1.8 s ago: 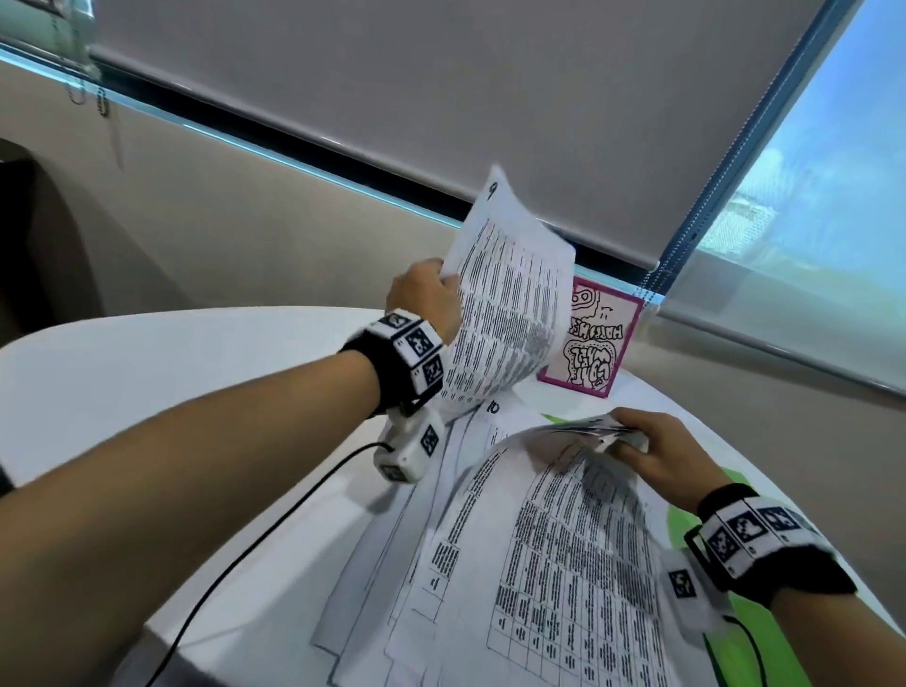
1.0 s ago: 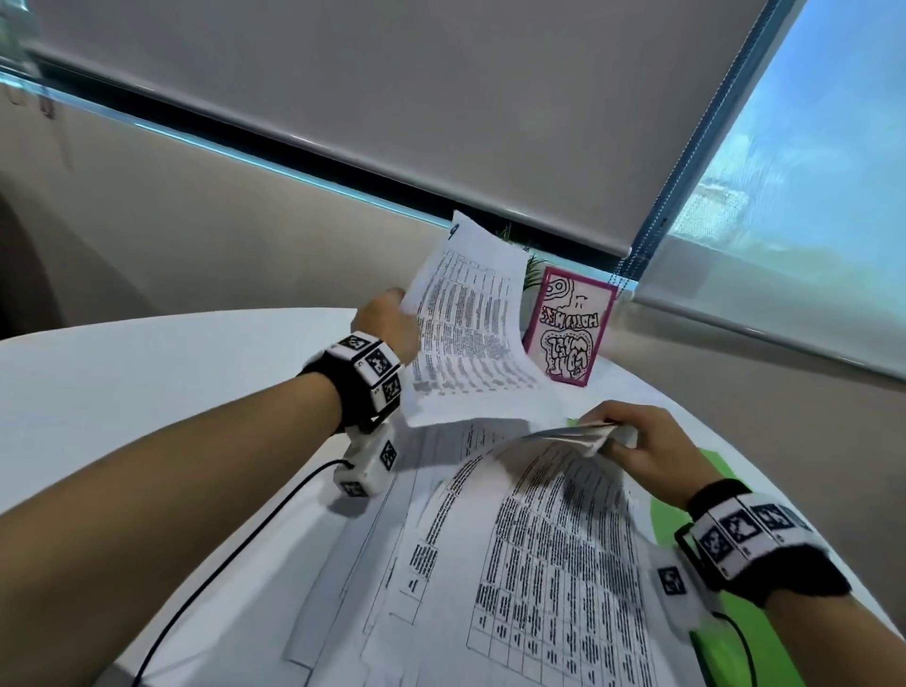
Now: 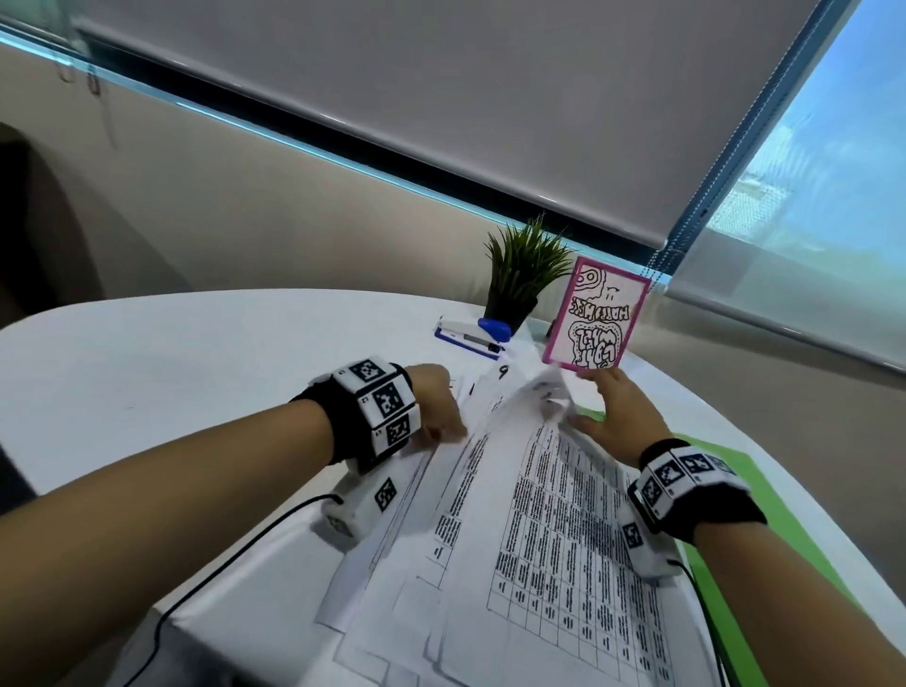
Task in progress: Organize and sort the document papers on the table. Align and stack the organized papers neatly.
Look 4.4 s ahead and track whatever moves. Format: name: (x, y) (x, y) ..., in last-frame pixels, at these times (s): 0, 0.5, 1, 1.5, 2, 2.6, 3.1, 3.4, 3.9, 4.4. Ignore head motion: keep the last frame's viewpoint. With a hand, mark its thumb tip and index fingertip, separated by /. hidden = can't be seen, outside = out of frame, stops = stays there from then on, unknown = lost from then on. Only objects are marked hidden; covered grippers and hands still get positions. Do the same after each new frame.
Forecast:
stack of printed papers: (538, 531) (551, 561) (542, 554) (539, 397) (559, 376) (566, 339) (558, 364) (548, 363) (544, 363) (569, 361)
printed sheet numbered 9: (456, 489) (454, 502) (480, 419) hidden hidden hidden hidden hidden hidden hidden
left hand: (458, 439)/(433, 430) (461, 445)/(433, 446) (490, 478)/(468, 453) (500, 364)/(495, 312) (505, 284)/(463, 270) (511, 251)/(487, 253) (501, 153)/(478, 216) (494, 157)/(499, 203) (478, 196)/(491, 228) (507, 176)/(495, 215)
right hand: (566, 417)/(578, 380) (650, 503)/(688, 531) (615, 505)/(652, 519) (620, 399)/(611, 407) (607, 397)/(673, 377) (644, 353)/(655, 329) (700, 242)/outside (691, 242)/(758, 163) (692, 263)/(890, 133) (670, 279)/(881, 188)

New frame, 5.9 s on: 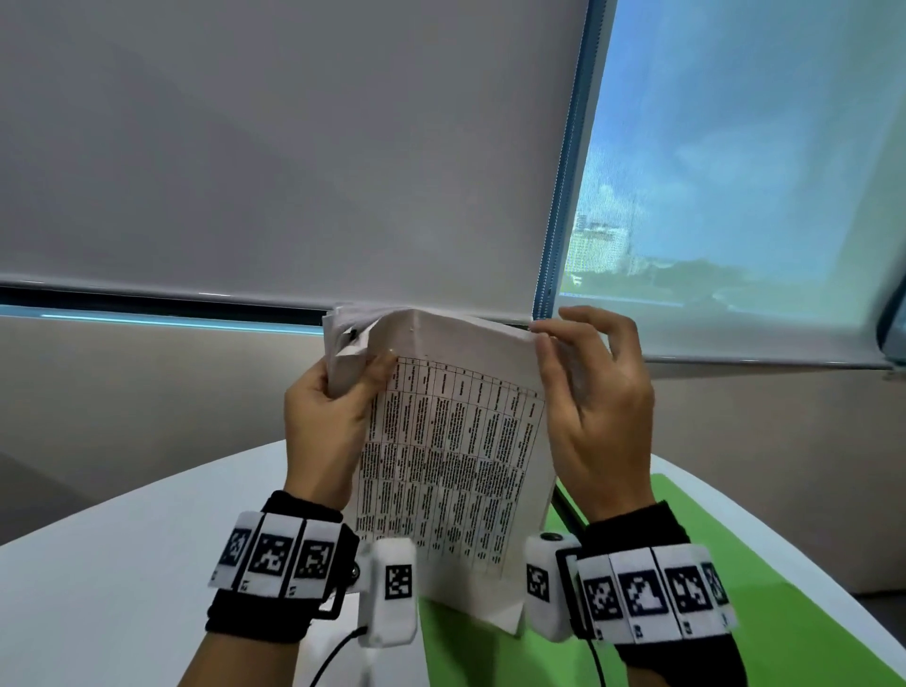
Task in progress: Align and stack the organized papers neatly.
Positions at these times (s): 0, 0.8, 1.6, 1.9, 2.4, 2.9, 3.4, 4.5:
stack of printed papers: (446, 467) (445, 466) (447, 459) (449, 463) (442, 457) (458, 480) (457, 635) (435, 597)
left hand: (386, 355)/(380, 351) (384, 354)/(379, 351) (382, 355)/(381, 352) (390, 368)/(383, 358) (396, 394)/(383, 386) (390, 381)/(383, 384) (360, 540)/(336, 511) (369, 479)/(356, 475)
right hand: (549, 340)/(542, 330) (521, 366)/(535, 362) (533, 350)/(535, 362) (497, 433)/(506, 394) (468, 451)/(491, 425) (518, 439)/(519, 411) (533, 521)/(548, 485) (401, 497)/(400, 489)

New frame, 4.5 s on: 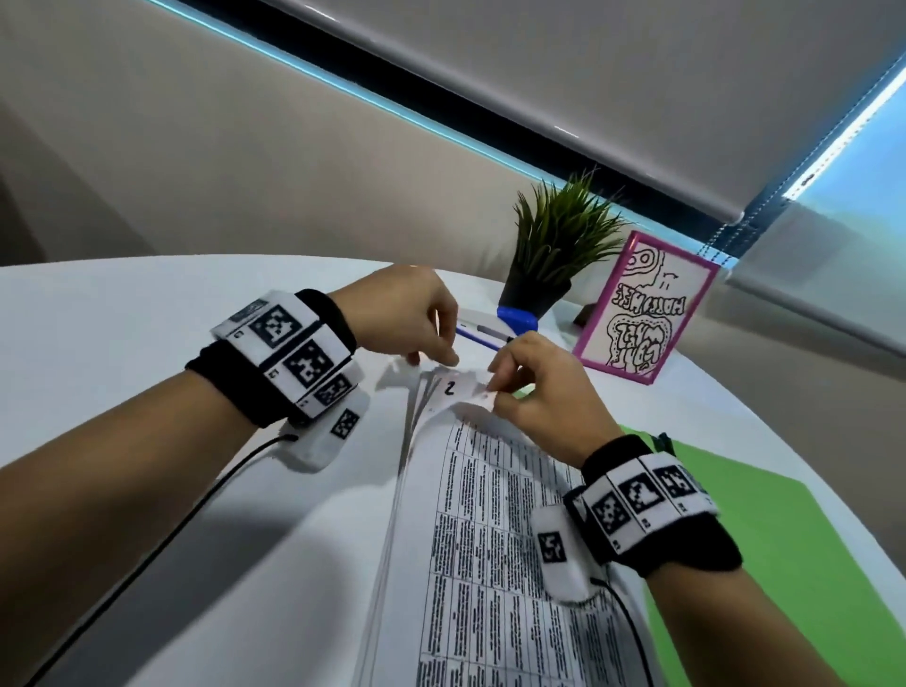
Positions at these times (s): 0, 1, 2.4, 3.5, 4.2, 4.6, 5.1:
stack of printed papers: (503, 545) (492, 565) (498, 562) stops
left hand: (460, 365)/(446, 353) (479, 374)/(450, 380) (491, 351)/(456, 376) (497, 354)/(450, 373) (442, 382)/(444, 374) (454, 377)/(447, 378) (482, 357)/(470, 380)
right hand: (494, 402)/(498, 394) (473, 412)/(481, 399) (496, 415)/(496, 406) (502, 413)/(502, 403) (502, 418)/(510, 410) (505, 424)/(483, 380) (502, 414)/(505, 400)

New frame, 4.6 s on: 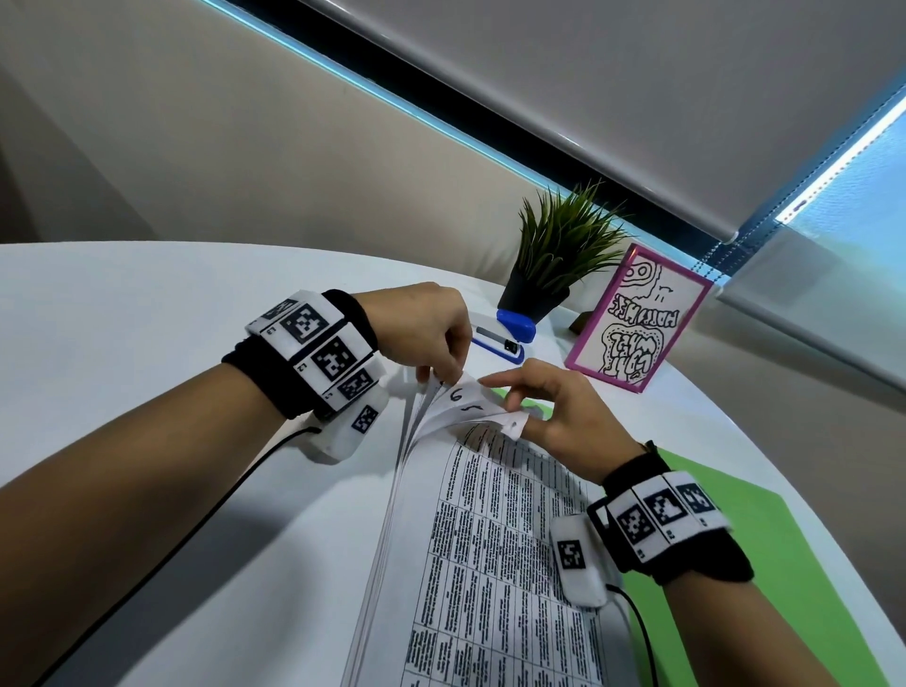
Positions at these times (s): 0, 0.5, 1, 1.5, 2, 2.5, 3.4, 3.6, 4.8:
left hand: (456, 375)/(450, 375) (484, 357)/(472, 379) (452, 377)/(454, 367) (450, 376)/(447, 374) (480, 375)/(469, 372) (468, 368)/(456, 371) (461, 367)/(428, 376) (472, 356)/(426, 375) (470, 370)/(446, 369)
right hand: (503, 422)/(483, 379) (500, 413)/(504, 400) (497, 412)/(496, 406) (503, 411)/(497, 371) (501, 410)/(499, 392) (497, 421)/(505, 409) (504, 423)/(516, 416) (505, 420)/(514, 415) (503, 428)/(493, 371)

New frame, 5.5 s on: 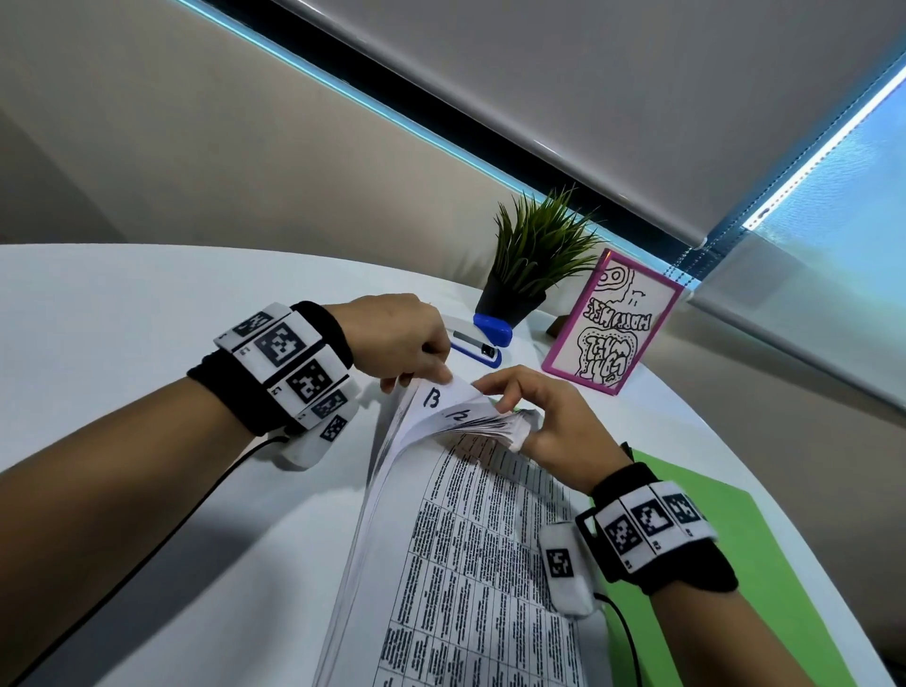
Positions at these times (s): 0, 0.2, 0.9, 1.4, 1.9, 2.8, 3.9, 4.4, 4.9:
left hand: (452, 372)/(412, 374) (456, 357)/(416, 372) (456, 363)/(413, 369) (424, 368)/(412, 374) (439, 384)/(437, 379) (429, 359)/(423, 369) (432, 378)/(429, 372) (460, 366)/(452, 367) (474, 368)/(459, 367)
right hand: (489, 434)/(508, 421) (488, 434)/(506, 427) (484, 430)/(499, 418) (488, 427)/(479, 403) (486, 424)/(473, 410) (475, 436)/(474, 423) (482, 429)/(478, 409) (475, 436)/(467, 380) (481, 437)/(496, 422)

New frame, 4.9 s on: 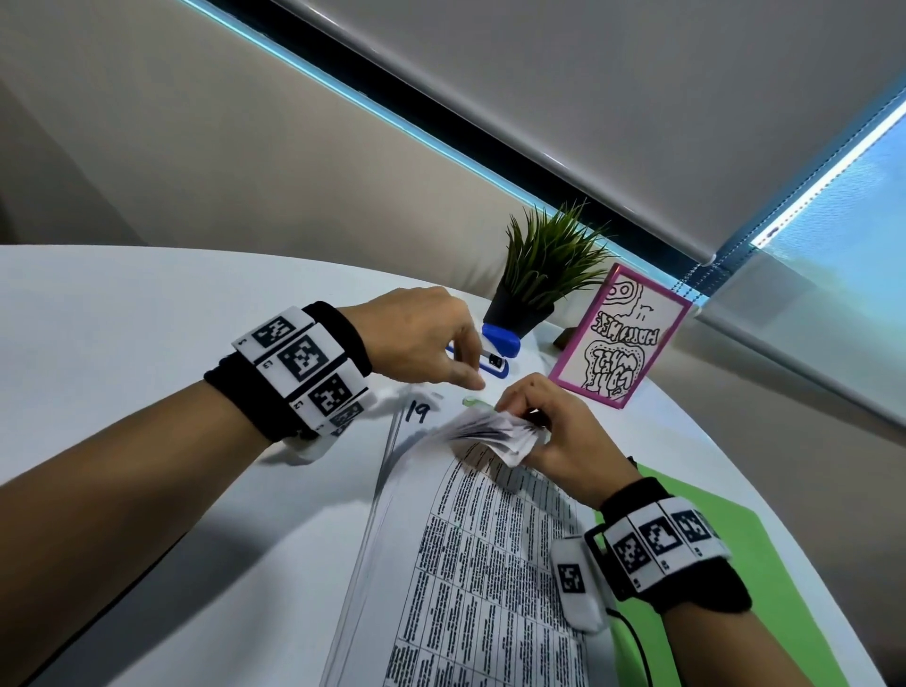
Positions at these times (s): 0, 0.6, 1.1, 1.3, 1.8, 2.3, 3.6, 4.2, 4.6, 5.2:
left hand: (485, 378)/(470, 377) (465, 384)/(455, 385) (438, 394)/(435, 388) (446, 391)/(447, 384) (462, 368)/(439, 381) (445, 402)/(442, 389) (436, 401)/(427, 400) (488, 390)/(469, 391) (435, 394)/(414, 399) (464, 411)/(476, 386)
right hand: (490, 447)/(505, 433) (493, 448)/(487, 406) (497, 454)/(499, 444) (495, 453)/(497, 441) (498, 450)/(504, 428) (494, 454)/(498, 444) (505, 453)/(522, 443) (506, 445)/(518, 426) (496, 455)/(497, 447) (501, 452)/(500, 435)

